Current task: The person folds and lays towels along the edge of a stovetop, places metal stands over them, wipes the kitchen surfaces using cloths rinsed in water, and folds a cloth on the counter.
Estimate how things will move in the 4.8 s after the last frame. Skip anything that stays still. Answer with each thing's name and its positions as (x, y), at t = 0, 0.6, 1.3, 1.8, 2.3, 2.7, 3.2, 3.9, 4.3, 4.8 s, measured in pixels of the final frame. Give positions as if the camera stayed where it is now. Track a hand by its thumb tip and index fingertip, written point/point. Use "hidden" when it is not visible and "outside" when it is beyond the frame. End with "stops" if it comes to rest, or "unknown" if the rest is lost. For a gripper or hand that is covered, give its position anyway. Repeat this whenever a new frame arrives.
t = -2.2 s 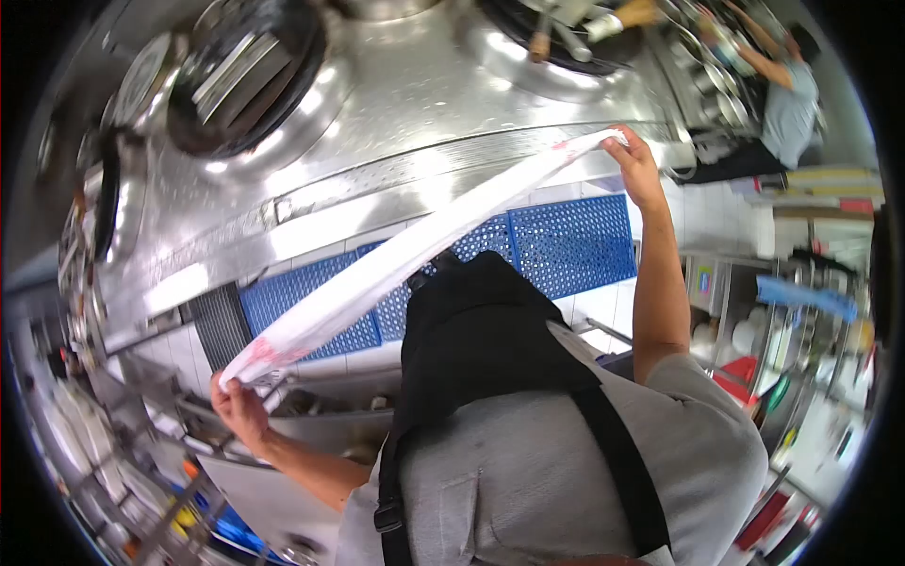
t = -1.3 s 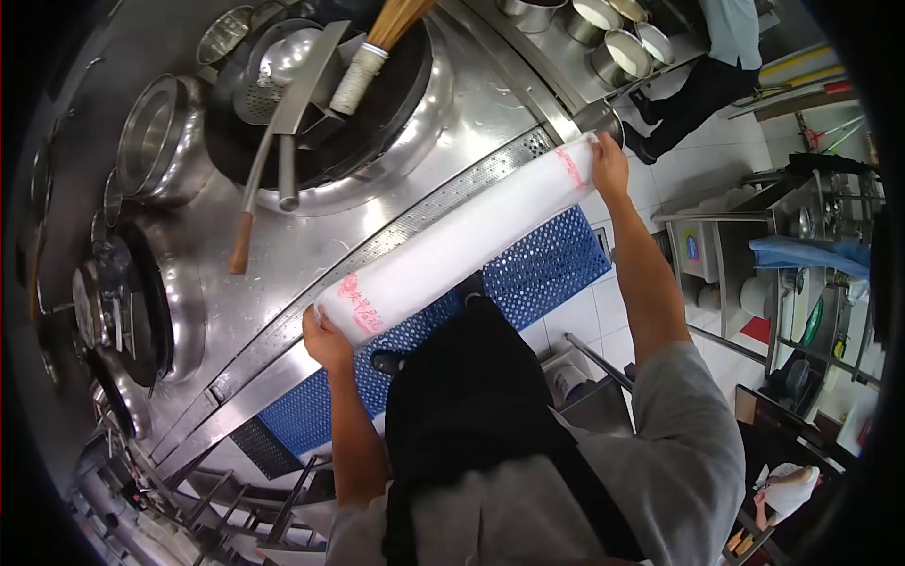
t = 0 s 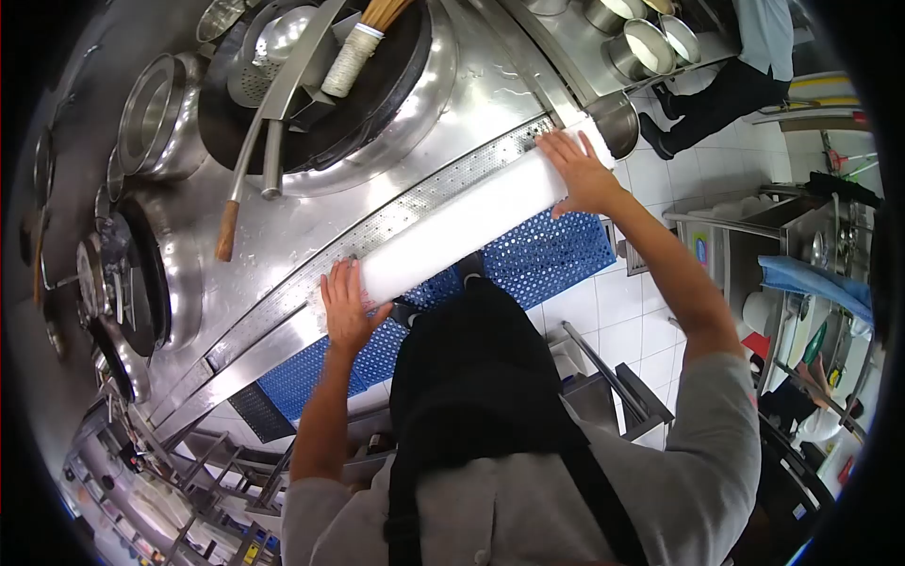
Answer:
white towel with red print: (464, 224) (479, 215) (459, 229) (457, 224) (455, 214) (451, 210) (445, 221) (460, 220) (444, 233) (469, 224)
left hand: (384, 303)/(354, 264) (387, 295)/(363, 254) (372, 307)/(347, 269) (397, 305)/(360, 263) (380, 335)/(330, 298) (365, 315)/(336, 287) (366, 318)/(338, 288) (347, 314)/(328, 284) (315, 394)/(271, 379) (179, 408)/(169, 399)
right hand: (557, 211)/(541, 142) (595, 169)/(578, 118) (551, 203)/(527, 156) (540, 205)/(513, 163) (609, 198)/(585, 131) (588, 190)/(570, 140) (562, 197)/(541, 160) (559, 196)/(538, 153) (396, 321)/(364, 288) (223, 384)/(217, 374)

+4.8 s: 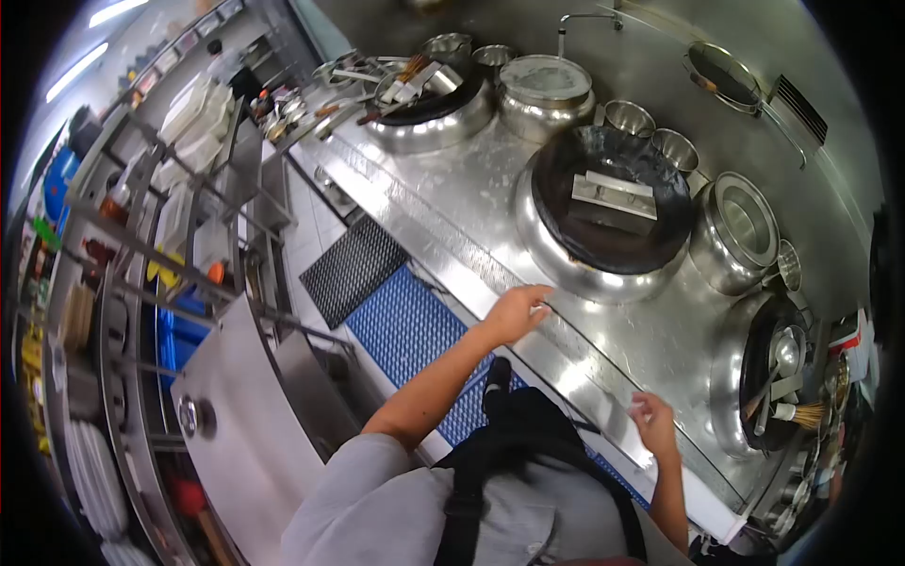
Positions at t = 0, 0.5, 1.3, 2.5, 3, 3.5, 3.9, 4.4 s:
left hand: (548, 312)/(550, 290) (509, 109)/(508, 106) (525, 83)/(520, 90) (468, 170)/(480, 161) (573, 367)/(552, 360) (580, 552)/(594, 555) outside outside
right hand: (633, 412)/(636, 399) (519, 112)/(524, 101) (548, 69)/(555, 72) (475, 172)/(484, 163) (589, 407)/(571, 421) (561, 559)/(556, 561) outside outside

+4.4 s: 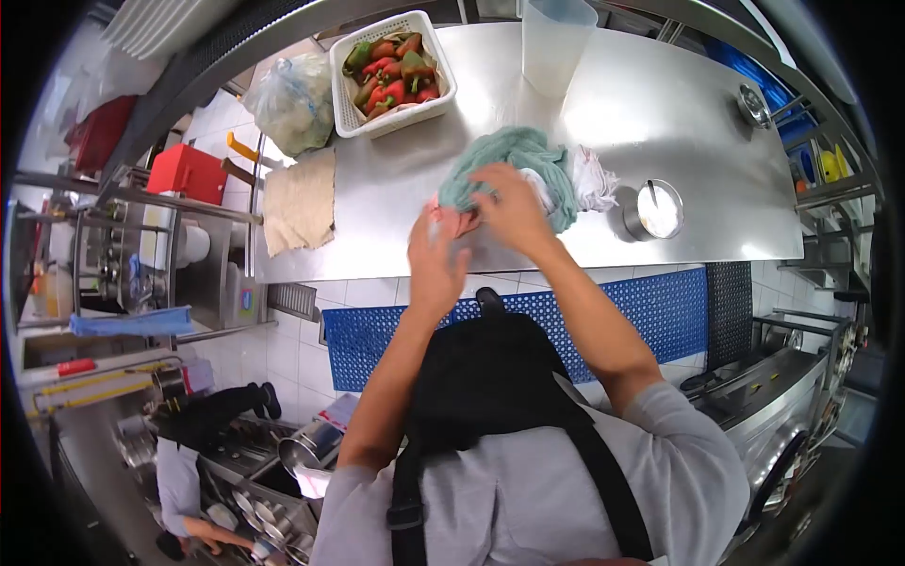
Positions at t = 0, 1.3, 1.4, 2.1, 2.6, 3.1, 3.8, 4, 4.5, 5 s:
frayed white towel with red print: (593, 180) (603, 185) (632, 229) (654, 429) (733, 439) (805, 365) (858, 288) (848, 284) (830, 296) (836, 293)
frayed white towel with red print: hidden (426, 202) (427, 200) (553, 368) (671, 352) (772, 294) (759, 189) stops
left hand: (465, 252)/(451, 216) (417, 207)/(419, 196) (415, 207)/(416, 198) (627, 436)/(631, 423) (766, 397)/(755, 400) (837, 313)/(839, 309) (851, 285)/(849, 275) (853, 279)/(851, 269) (820, 286)/(817, 274) (824, 282)/(820, 270)
right hand: (478, 205)/(475, 181) (654, 165)/(649, 163) (716, 208)/(707, 198) (701, 440)/(704, 432) (736, 454)/(736, 444) (800, 354)/(801, 346) (869, 290)/(868, 274) (850, 309)/(848, 303) (846, 309)/(844, 304) (849, 315)/(850, 310)

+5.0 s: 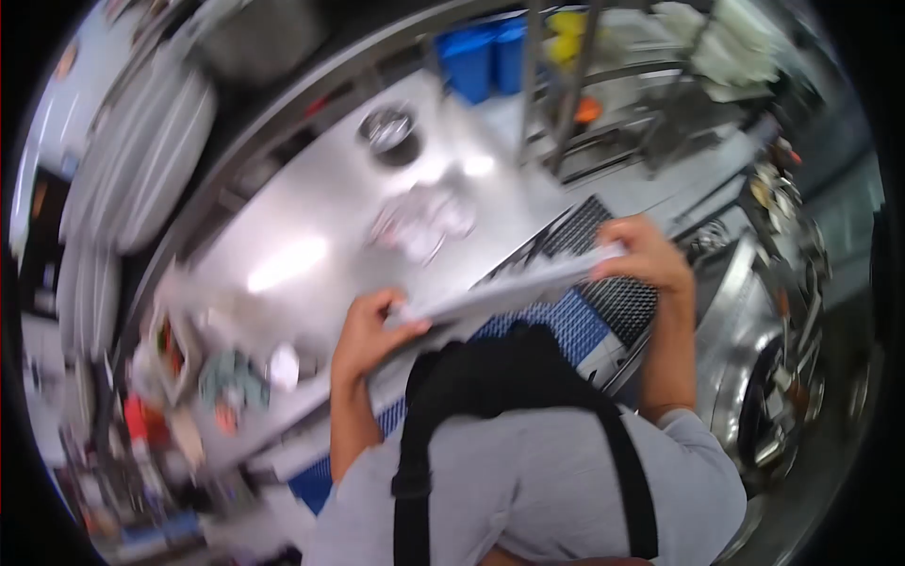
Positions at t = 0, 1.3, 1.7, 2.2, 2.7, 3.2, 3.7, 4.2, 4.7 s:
frayed white towel with red print: (506, 290) (398, 322) (395, 343) (391, 313) (413, 310) hidden hidden hidden hidden
frayed white towel with red print: (421, 222) (413, 220) (410, 204) (436, 221) (442, 239) (421, 253) (430, 253) stops
left hand: (426, 324)/(406, 315) (382, 331)/(387, 330) (391, 332)/(395, 333) (377, 239)/(378, 239) (382, 236)/(395, 238) (365, 229)/(397, 228) (363, 358)/(360, 354) (441, 484)/(449, 489) (477, 502)/(484, 503)
right hand: (591, 280)/(604, 260) (422, 253)/(423, 248) (367, 161)/(377, 160) (403, 171)/(399, 156) (424, 184)/(434, 182) (431, 250)/(421, 250) (431, 213)/(434, 220) (430, 214)/(431, 223) (425, 220)/(425, 224)

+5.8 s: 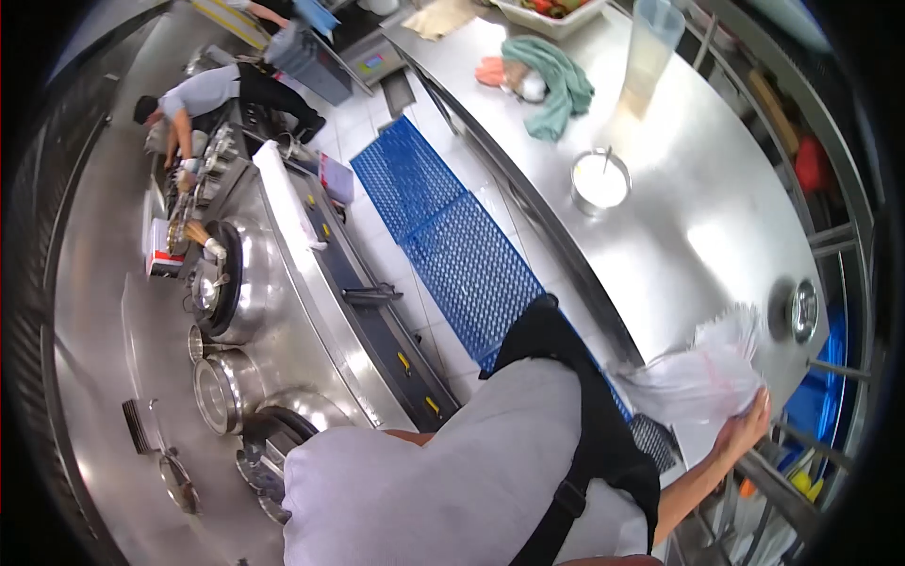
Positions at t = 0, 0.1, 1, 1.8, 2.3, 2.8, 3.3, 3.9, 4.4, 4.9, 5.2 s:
frayed white towel with red print: (700, 375) (704, 376) (728, 397) (731, 381) (724, 389) (744, 406) (770, 447) hidden hidden hidden hidden
left hand: (454, 408)/(457, 407) (456, 400)/(459, 399) (789, 386)/(795, 368) (790, 308)/(792, 324) (774, 370)/(778, 365) (801, 389)/(799, 392) (770, 441)/(780, 430) unknown
right hand: (765, 392)/(760, 383) (768, 395)/(762, 385) (781, 425)/(789, 417) (778, 405)/(780, 397) (746, 414)/(747, 404) (786, 421)/(791, 410) (815, 480)/(823, 465) unknown

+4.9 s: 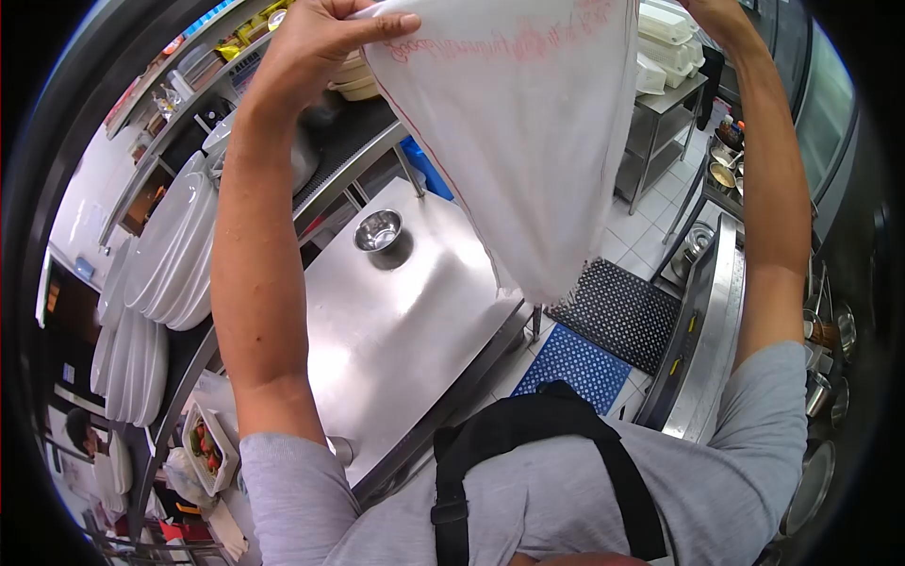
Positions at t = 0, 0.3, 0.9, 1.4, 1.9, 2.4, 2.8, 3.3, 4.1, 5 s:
frayed white towel with red print: (516, 141) (502, 143) (472, 166) (458, 159) (429, 160) (393, 176) (419, 178) (417, 176) (415, 191) (330, 270)
left hand: (409, 34)/(383, 29) (403, 20)/(398, 23) (355, 58)/(329, 49) (332, 61)/(320, 46) outside/(226, 32) (240, 42)/(200, 63) (214, 15)/(193, 47) (212, 31)/(204, 59) outside (121, 136)/(117, 157)
right hand: outside outside outside outside outside outside outside outside (451, 215)/(436, 186) (487, 278)/(478, 267)

